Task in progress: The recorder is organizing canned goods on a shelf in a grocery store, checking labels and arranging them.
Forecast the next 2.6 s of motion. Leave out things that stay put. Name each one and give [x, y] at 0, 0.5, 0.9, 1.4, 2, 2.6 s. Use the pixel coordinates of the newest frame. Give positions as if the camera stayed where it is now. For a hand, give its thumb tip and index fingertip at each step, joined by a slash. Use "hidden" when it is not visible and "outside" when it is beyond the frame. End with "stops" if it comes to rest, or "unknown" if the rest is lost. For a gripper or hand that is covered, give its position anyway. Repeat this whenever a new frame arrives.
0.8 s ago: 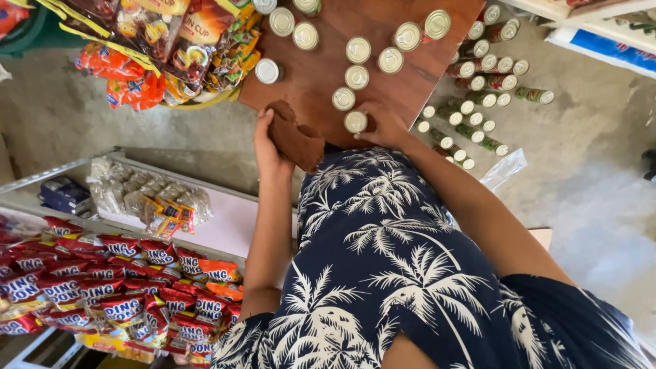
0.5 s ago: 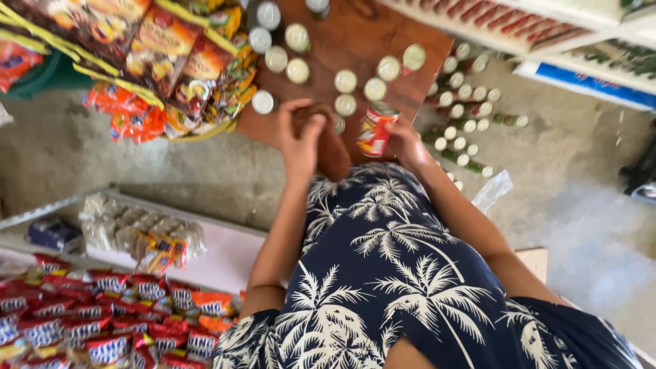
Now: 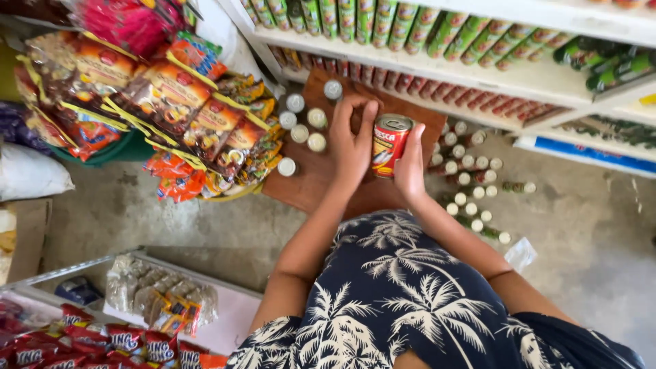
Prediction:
brown wiping cloth: [359, 128] [360, 133] [372, 152] [375, 159] [379, 162] [367, 150]
left hand: [376, 109]/[370, 107] [377, 114]/[375, 112] [391, 131]/[387, 127] [387, 135]/[382, 132] [396, 142]/[390, 135] [368, 117]/[366, 111]
right hand: [425, 125]/[397, 124] [404, 118]/[393, 116] [404, 121]/[385, 117] [420, 117]/[394, 120] [403, 112]/[398, 104] [420, 115]/[389, 114]

